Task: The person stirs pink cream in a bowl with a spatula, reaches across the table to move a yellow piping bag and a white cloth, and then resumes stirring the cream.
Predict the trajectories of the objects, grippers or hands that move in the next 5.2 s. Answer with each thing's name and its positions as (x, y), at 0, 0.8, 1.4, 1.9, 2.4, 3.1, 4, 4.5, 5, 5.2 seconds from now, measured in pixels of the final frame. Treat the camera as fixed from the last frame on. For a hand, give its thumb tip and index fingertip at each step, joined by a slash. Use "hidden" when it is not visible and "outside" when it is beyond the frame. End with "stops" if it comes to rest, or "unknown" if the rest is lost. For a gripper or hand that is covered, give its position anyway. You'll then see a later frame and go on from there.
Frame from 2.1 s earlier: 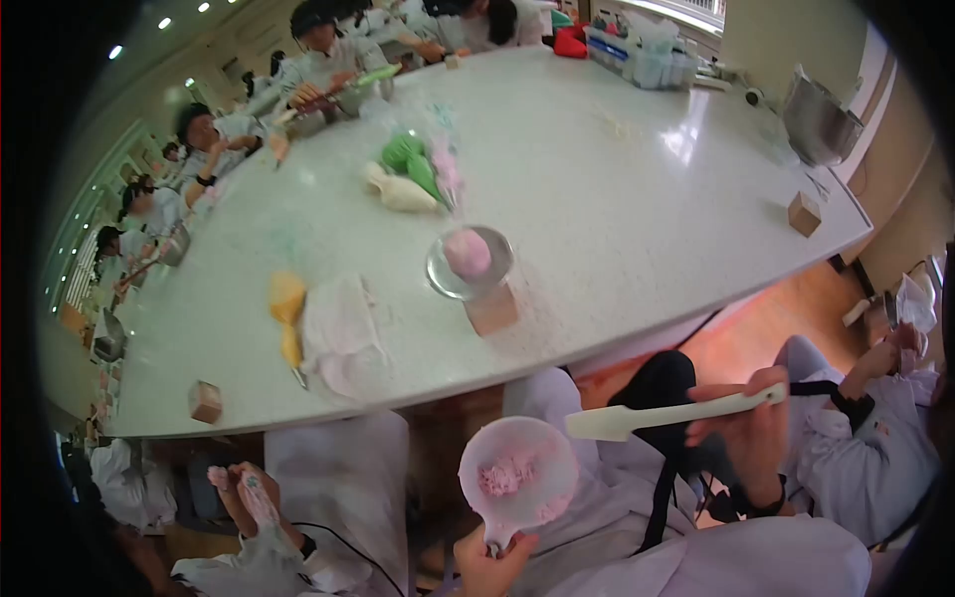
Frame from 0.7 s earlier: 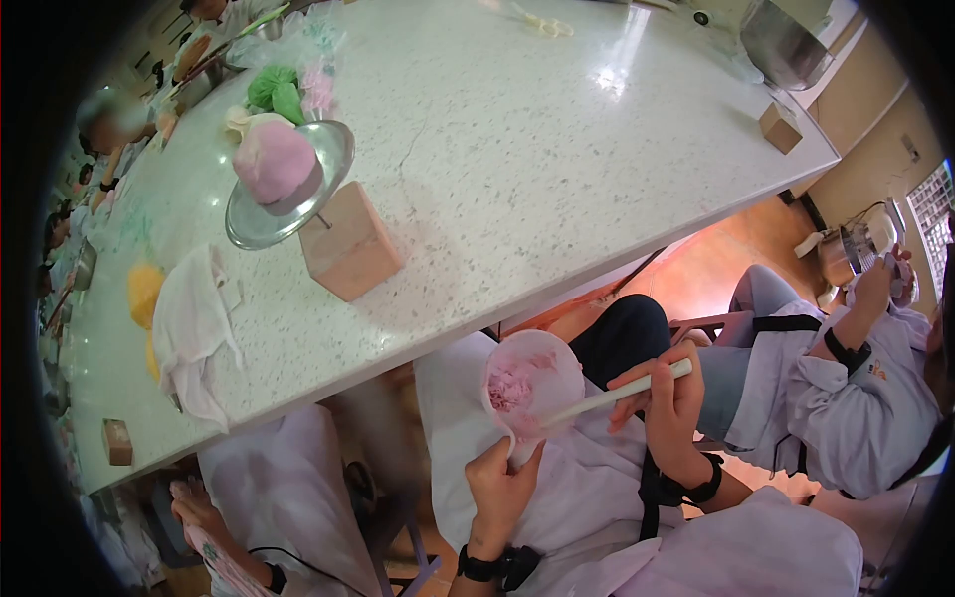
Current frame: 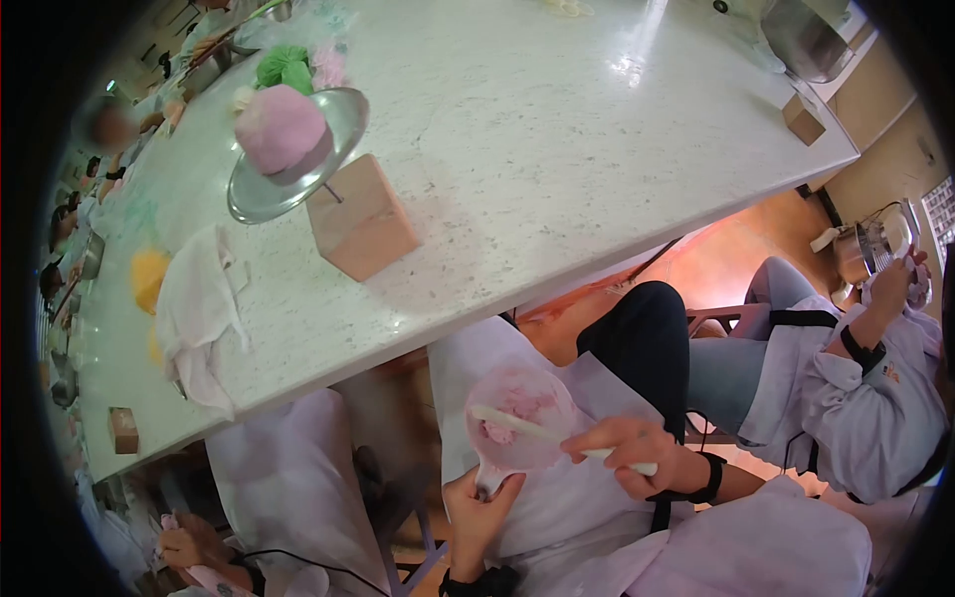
small plastic bowl of pink cream: (521, 419) (507, 432) (518, 439) (518, 438) (518, 436) (523, 437) (525, 440) stops
white spatula: (555, 437) (539, 436) (558, 434) (548, 443) (544, 426) (555, 429) (546, 405) (557, 418) (576, 432) (567, 448)
left hand: (518, 475)/(507, 471) (502, 484)/(491, 484) (521, 486)/(503, 477) (522, 486)/(497, 480) (529, 480)/(497, 483) (527, 481)/(499, 477) (528, 481)/(494, 486) (530, 486)/(496, 490) (529, 483)/(501, 474) (532, 482)/(503, 476)
right hand: (603, 471)/(604, 463) (567, 445)/(571, 431) (576, 436)/(573, 433) (554, 430)/(562, 421) (572, 400)/(576, 410) (569, 387)/(575, 403) (572, 348)/(576, 370) (584, 372)/(582, 392) (580, 428)/(587, 432) (560, 462)/(574, 456)

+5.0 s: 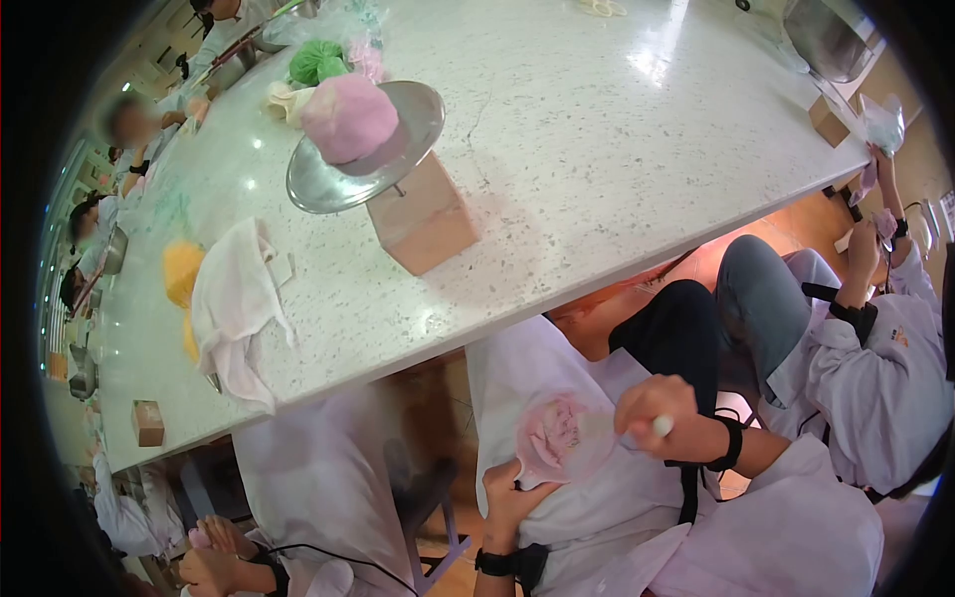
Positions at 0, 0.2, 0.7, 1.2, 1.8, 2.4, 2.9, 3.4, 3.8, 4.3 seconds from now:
white spatula: (619, 425) (608, 442) (596, 427) (612, 416) (619, 403) (642, 385) (639, 391) (633, 379) (621, 401) (604, 418)
right hand: (624, 421)/(629, 425) (602, 454)/(614, 450) (626, 445)/(617, 431) (628, 385)/(629, 405) (678, 341)/(660, 391) (649, 330)/(647, 380) (655, 336)/(653, 387) (631, 324)/(642, 367) (598, 361)/(624, 394) (590, 396)/(613, 423)

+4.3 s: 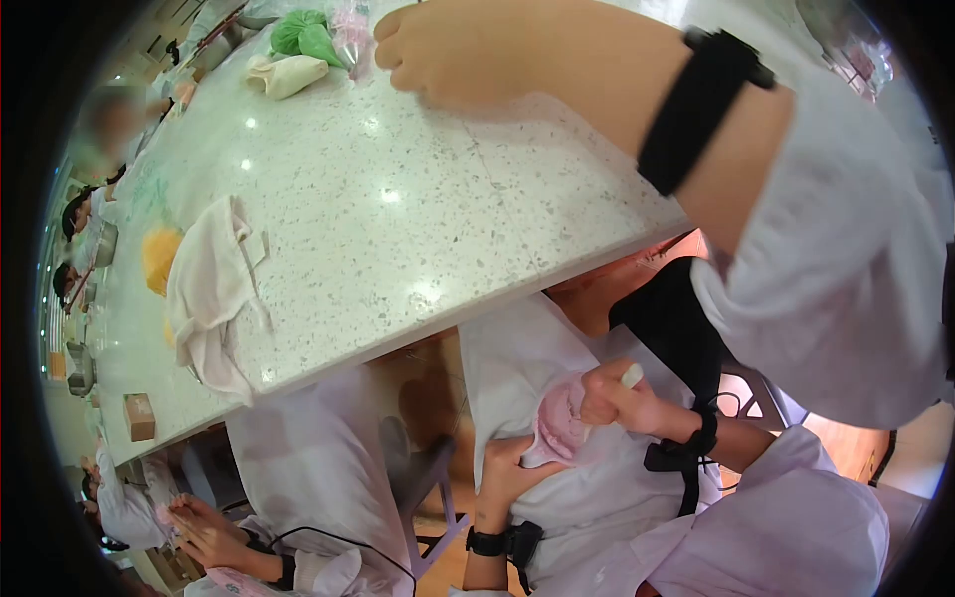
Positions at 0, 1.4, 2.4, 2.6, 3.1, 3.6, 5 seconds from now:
small plastic bowl of pink cream: (569, 419) (571, 448) (573, 417) (577, 413) (577, 414) (583, 420) (574, 414)
white spatula: (606, 403) hidden (614, 437) (602, 417) (613, 397) (618, 401) (607, 402)
left hand: (566, 462)/(530, 459) (567, 462)/(547, 434) (571, 465)/(545, 446) (570, 464)/(545, 447) (572, 462)/(532, 462) stops
right hand: (591, 380)/(615, 408) (213, 384)/(214, 372) (625, 411)/(637, 438) (619, 390)/(622, 420) (609, 354)/(626, 396) (612, 343)/(626, 384) (614, 342)/(621, 385)

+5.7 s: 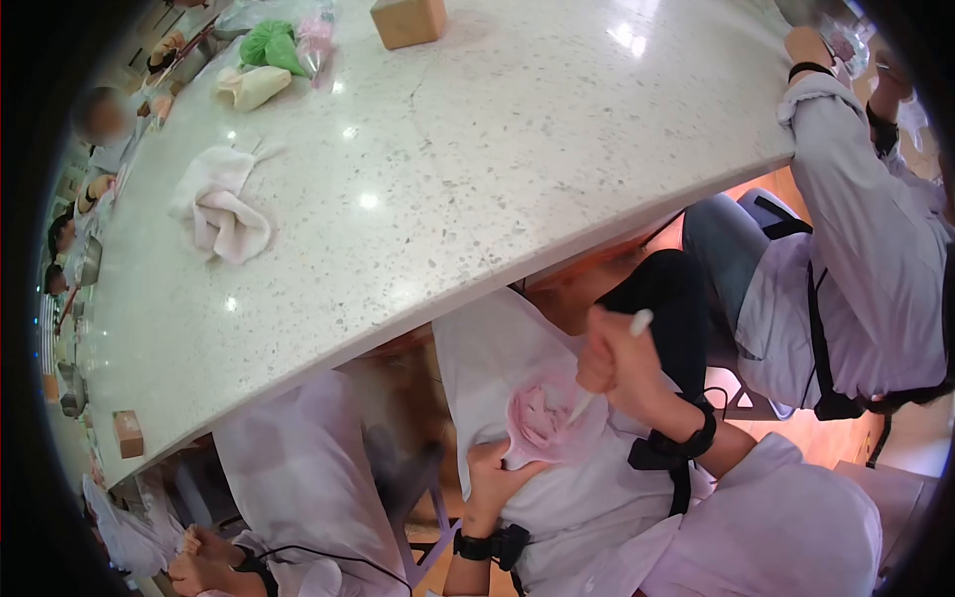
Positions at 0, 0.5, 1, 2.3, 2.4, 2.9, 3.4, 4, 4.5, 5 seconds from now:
white spatula: (603, 373) (602, 384) (604, 388) (596, 403) (596, 381) (590, 373) (589, 379) (595, 408) (626, 443) (629, 423)
left hand: (555, 460)/(510, 465) (554, 458)/(506, 465) (558, 460)/(512, 467) (541, 470)/(519, 451) (538, 466)/(518, 448) (546, 473)/(508, 461) (548, 472)/(504, 465) (549, 472)/(514, 465) (547, 462)/(522, 448) (556, 463)/(518, 459)
right hand: (593, 309)/(612, 354) (620, 300)/(632, 343) (619, 317)/(629, 350) (564, 365)/(602, 394) (577, 326)/(608, 364) (566, 327)/(591, 365) (573, 324)/(591, 362) (601, 351)/(611, 392) (642, 424)/(650, 455) (612, 389)/(641, 423)

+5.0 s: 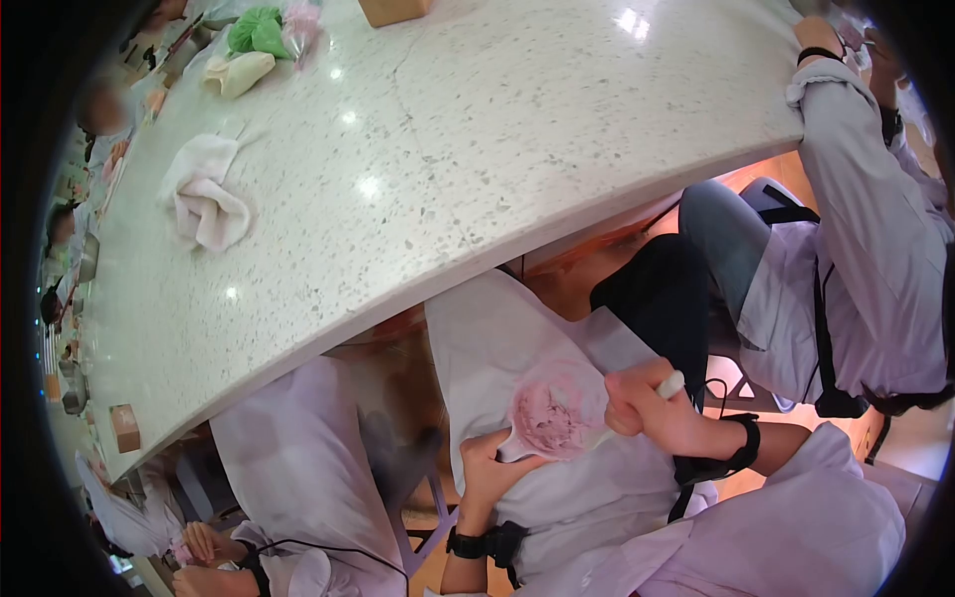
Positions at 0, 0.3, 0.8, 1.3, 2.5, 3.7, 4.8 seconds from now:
white spatula: (627, 416) (608, 386) (621, 357) (651, 354) (662, 361) (639, 365) (625, 398)
right hand: (609, 380)/(639, 416) (564, 345)/(609, 362) (633, 283)/(649, 311) (689, 290)/(686, 321) (703, 302)/(708, 326) (692, 297)/(691, 330) (645, 463)/(639, 412)

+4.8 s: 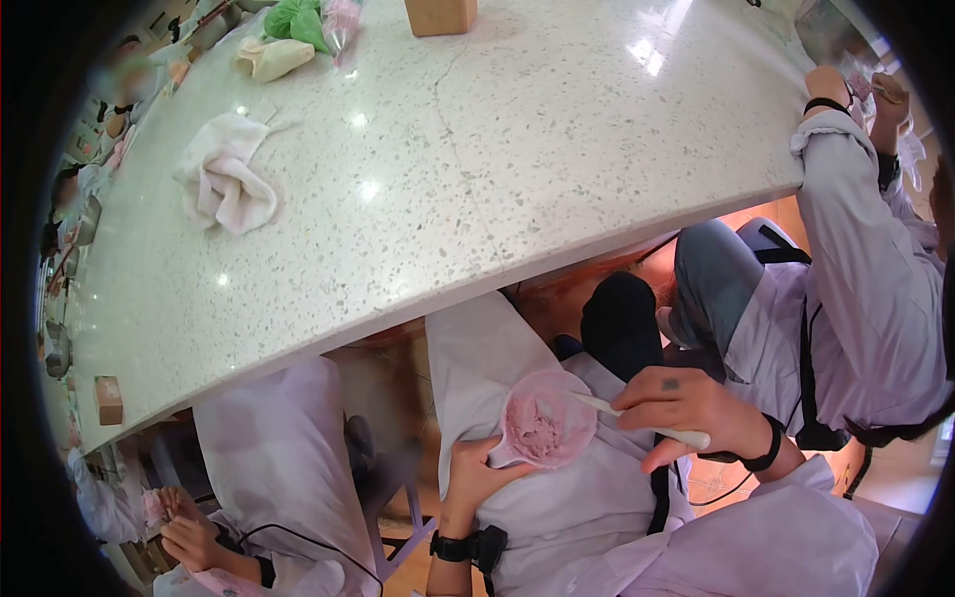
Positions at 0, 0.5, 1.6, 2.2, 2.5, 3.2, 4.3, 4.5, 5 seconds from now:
small plastic bowl of pink cream: (549, 418) (550, 418) (548, 416) (531, 412) (532, 413) (541, 415) (552, 424) stops
white spatula: (621, 415) (612, 428) (600, 457) (575, 391) (588, 409) (574, 383) (595, 410) (597, 387) (599, 403)
right hand: (637, 476)/(634, 429) (611, 453)/(619, 440) (602, 443)/(602, 461) (584, 358)/(564, 380) (576, 419)/(567, 407) (582, 363)/(602, 378) (597, 399)/(623, 404) (601, 382)/(627, 391) (611, 376)/(617, 389)

